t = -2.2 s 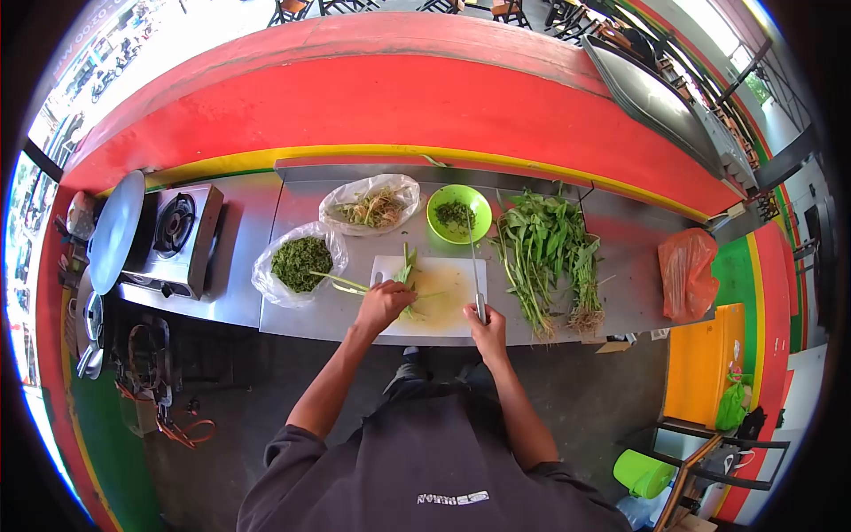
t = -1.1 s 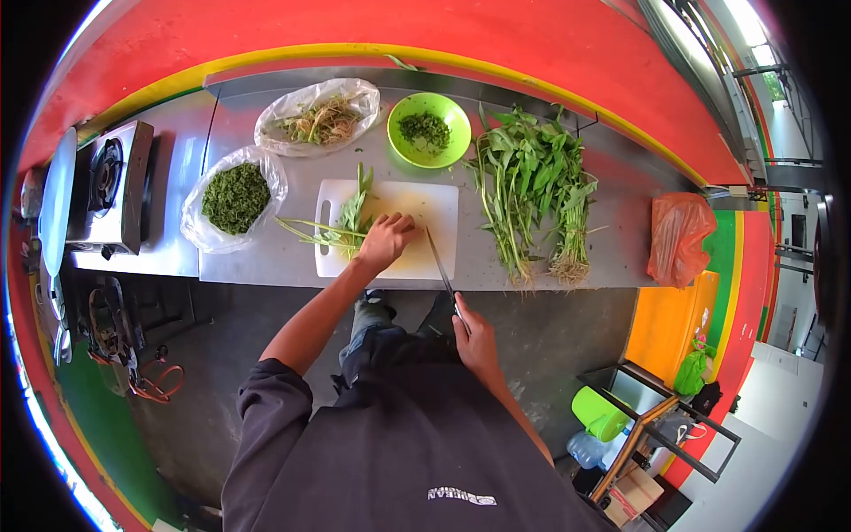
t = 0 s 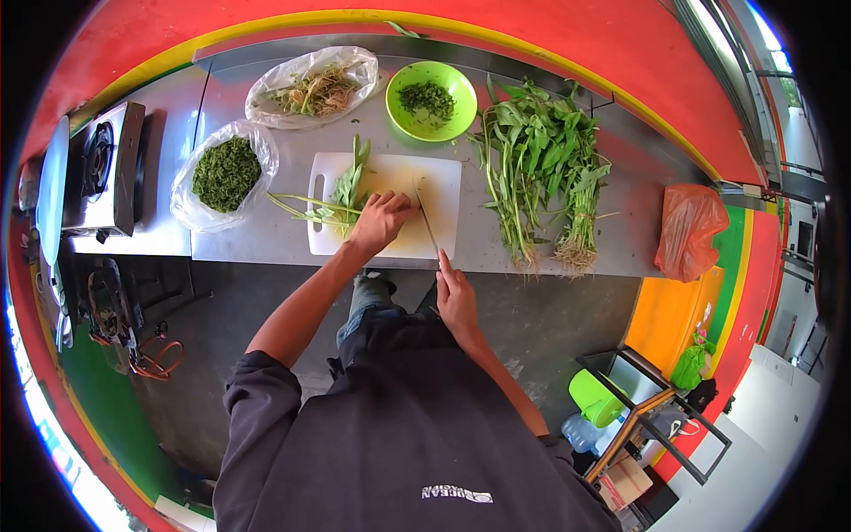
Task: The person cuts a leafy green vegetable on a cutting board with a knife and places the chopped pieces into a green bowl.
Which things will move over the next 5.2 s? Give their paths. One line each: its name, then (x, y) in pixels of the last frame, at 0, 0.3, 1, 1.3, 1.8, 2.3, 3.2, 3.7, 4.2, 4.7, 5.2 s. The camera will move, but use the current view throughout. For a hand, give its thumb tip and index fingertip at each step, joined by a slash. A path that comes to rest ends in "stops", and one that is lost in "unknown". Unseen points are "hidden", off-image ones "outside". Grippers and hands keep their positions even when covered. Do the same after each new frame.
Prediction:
kitchen knife: (429, 233) (429, 234) (424, 221) (424, 227) (424, 224) (423, 223) (421, 221) (419, 220) (417, 213) (419, 223) (418, 223)
right hand: (439, 273)/(441, 247) (440, 280)/(443, 255) (432, 265)/(437, 239) (433, 270)/(436, 244) (432, 264)/(436, 239) (432, 262)/(435, 236) stops

